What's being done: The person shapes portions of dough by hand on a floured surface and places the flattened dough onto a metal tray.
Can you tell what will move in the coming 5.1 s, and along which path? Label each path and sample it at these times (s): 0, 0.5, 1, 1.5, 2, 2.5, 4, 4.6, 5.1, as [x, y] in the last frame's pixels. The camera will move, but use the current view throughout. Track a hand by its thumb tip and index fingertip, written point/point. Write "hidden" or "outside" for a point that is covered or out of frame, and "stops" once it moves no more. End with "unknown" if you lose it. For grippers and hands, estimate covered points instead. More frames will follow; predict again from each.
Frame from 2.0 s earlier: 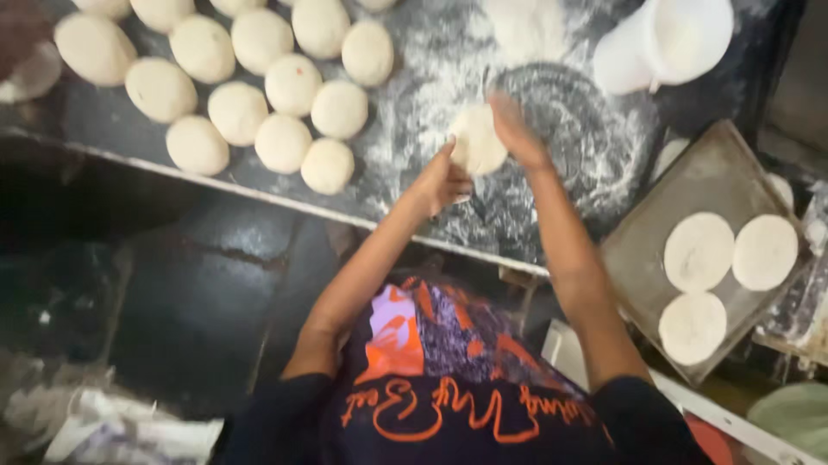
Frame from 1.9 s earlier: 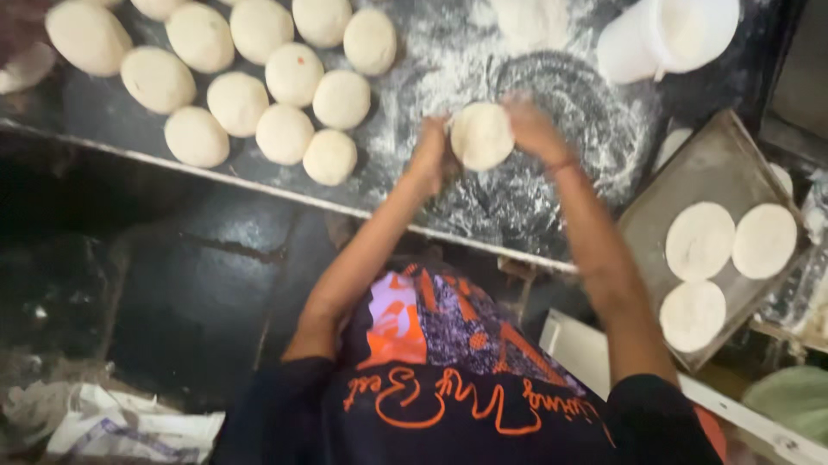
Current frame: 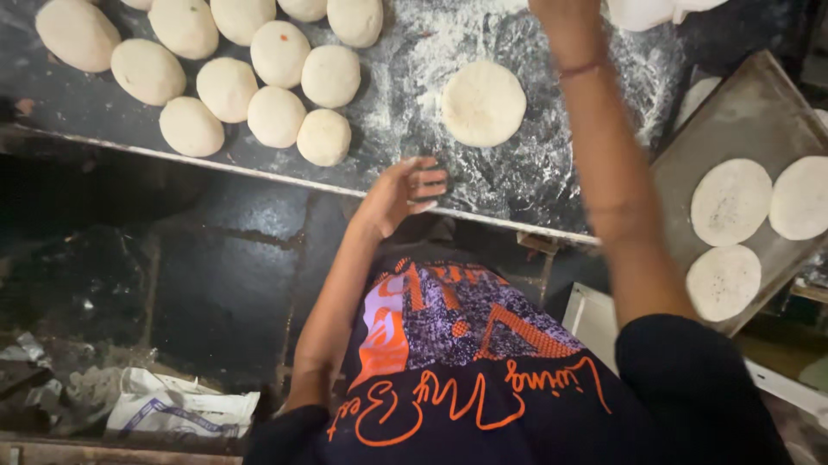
dough portion flattened into a disc: [483, 103] [483, 103] [483, 103] [483, 103] [490, 112] [493, 116] [485, 116] stops
left hand: [414, 158]/[436, 161] [475, 164]/[484, 145] [431, 114]/[424, 99] [457, 65]/[462, 70] [431, 130]/[436, 131] [457, 144]/[467, 170] [439, 81]/[441, 81] [416, 92]/[425, 94] [410, 88]/[419, 92]

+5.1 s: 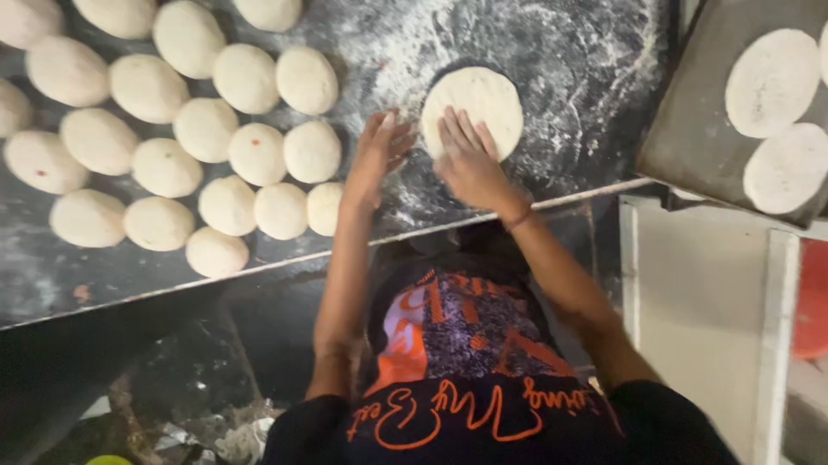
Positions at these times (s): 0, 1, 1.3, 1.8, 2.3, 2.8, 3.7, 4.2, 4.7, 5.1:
dough portion flattened into a disc: [472, 116] [622, 100] [725, 147] [673, 139] [685, 133] stops
dough portion flattened into a disc: [312, 151] [312, 151] [312, 151] [312, 151] [312, 151] [312, 151] [312, 151] [312, 151] [350, 129] [456, 101]
left hand: [387, 119]/[395, 113] [666, 138]/[655, 107] [589, 143]/[581, 137] [551, 151]/[540, 146] [417, 183]/[388, 189] [406, 188]/[372, 176] [358, 146]/[315, 117] [318, 93]/[288, 41] [368, 125]/[319, 94] [476, 126]/[445, 71]
right hand: [438, 164]/[443, 122] [638, 112]/[601, 99] [792, 150]/[749, 117] [720, 139]/[706, 122] [617, 134]/[611, 127] [380, 87]/[392, 36] [408, 149]/[403, 102] [522, 95]/[521, 87] [528, 98]/[531, 95] [530, 103]/[531, 99]

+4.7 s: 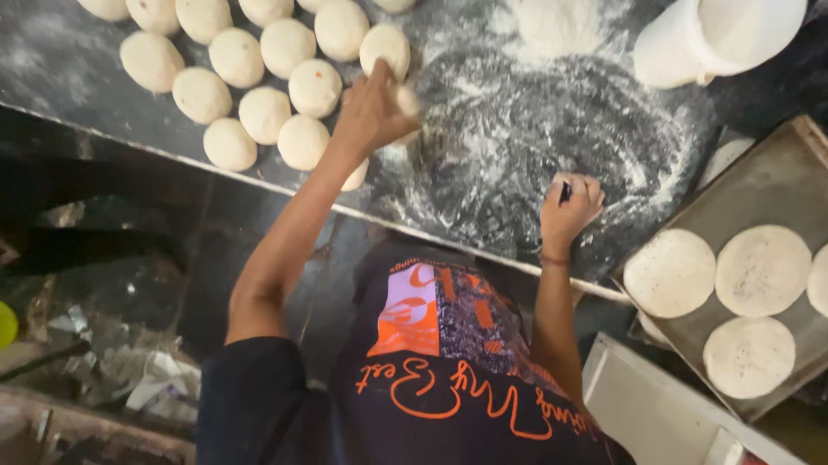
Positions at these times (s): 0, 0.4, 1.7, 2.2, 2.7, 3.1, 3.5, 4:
dough portion flattened into a disc: [399, 114] [495, 142] [496, 148] [495, 163] [490, 121] [499, 138] [499, 156] [499, 156]
left hand: [415, 123]/[391, 77] [502, 175]/[500, 117] [443, 101]/[456, 101] [466, 182]/[489, 203] [444, 152]/[450, 152] [480, 90]/[483, 98] [460, 172]/[469, 181] [420, 190]/[438, 203]
right hand: [557, 181]/[560, 178] [556, 184]/[559, 182] [544, 116]/[555, 96] [480, 117]/[514, 88] [515, 32]/outside [539, 102]/[542, 87] [548, 83]/[578, 63] [488, 109]/[523, 85]

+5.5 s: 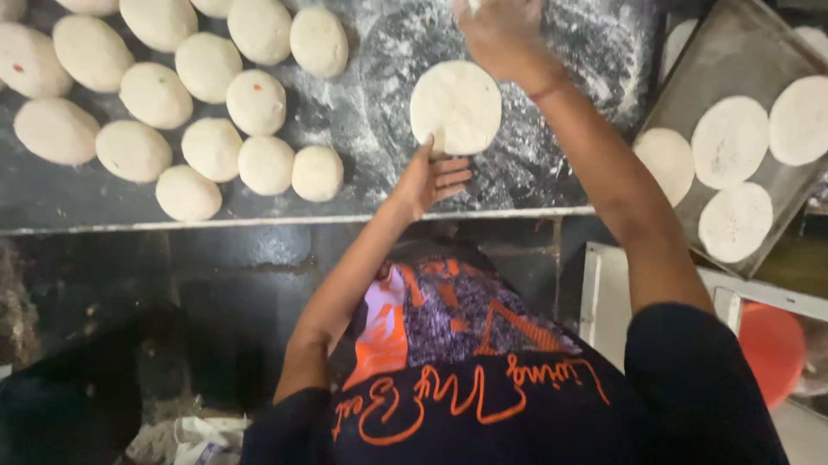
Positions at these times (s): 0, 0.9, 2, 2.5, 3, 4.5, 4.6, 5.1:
left hand: [428, 135]/[457, 154] [419, 140]/[437, 152] [409, 145]/[424, 151] [454, 152]/[476, 156] [385, 90]/[392, 94] [398, 94]/[395, 93] [399, 100]/[388, 95] [405, 101]/[387, 102]
right hand: [464, 25]/[469, 2] [446, 89]/[476, 62] [411, 94]/[445, 53] [451, 23]/outside [501, 108]/[527, 64] [414, 126]/[457, 60] [411, 139]/[448, 69] [491, 128]/[496, 85]

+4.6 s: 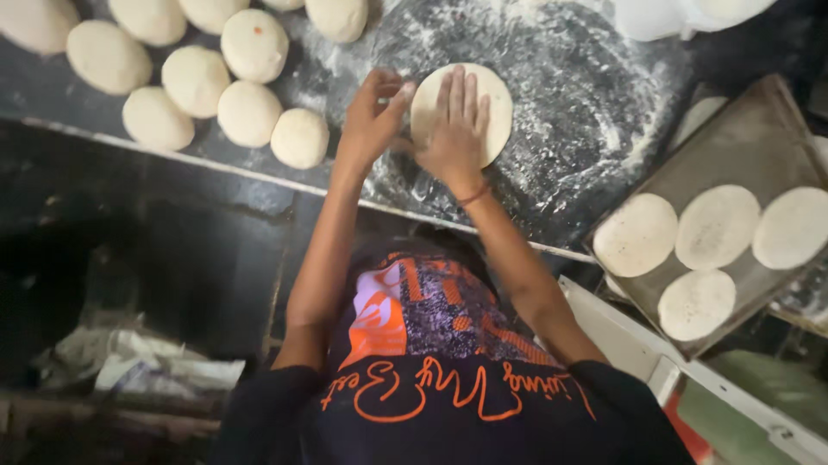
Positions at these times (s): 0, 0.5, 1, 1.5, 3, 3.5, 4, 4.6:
dough portion flattened into a disc: [461, 116] [462, 117] [474, 122] [644, 215] [724, 148] stops
speckled flat dough disc: [717, 227] [717, 227] [717, 227] [717, 227] [717, 227] [708, 234] [718, 239] [702, 236]
left hand: [404, 92]/[396, 82] [414, 92]/[397, 86] [452, 112]/[449, 90] [590, 313]/[578, 293] [561, 273]/[550, 248] [663, 223]/[698, 178] [675, 218]/[708, 140] [679, 237]/[725, 199]
right hand: [407, 134]/[465, 74] [487, 149]/[504, 107] [632, 229]/[607, 207] [690, 254]/[669, 205] [735, 236]/[747, 240] [704, 238]/[699, 242] [698, 248]/[727, 248] [688, 255]/[715, 248]

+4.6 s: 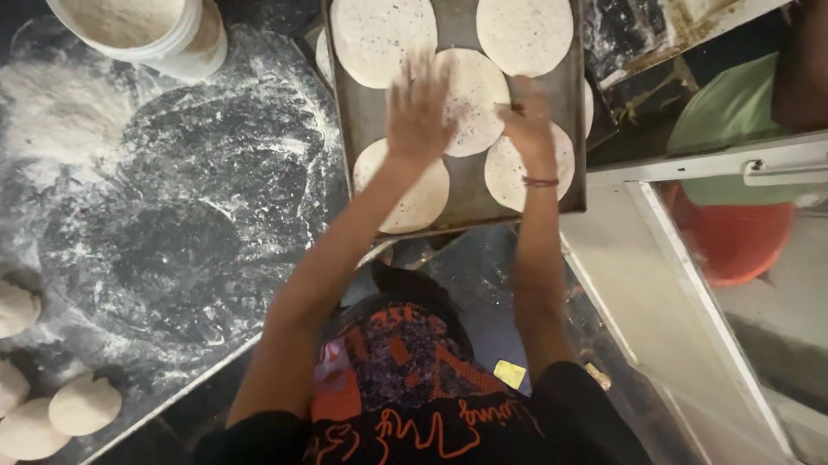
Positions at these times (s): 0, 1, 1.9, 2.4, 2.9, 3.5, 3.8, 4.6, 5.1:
empty metal baking tray: hidden hidden hidden hidden outside outside outside [505, 19] [482, 106]
left hand: [460, 116]/[444, 55] [438, 116]/[421, 115] [424, 125]/[409, 96] [386, 167]/[383, 142] [324, 145]/[306, 136] [341, 148]/[315, 136] [343, 150]/[316, 139] stops
right hand: [499, 110]/[514, 79] [495, 108]/[511, 119] [571, 153]/[579, 148] [520, 208]/[532, 219] outside outside outside [544, 169]/[544, 157] [517, 213]/[515, 202]

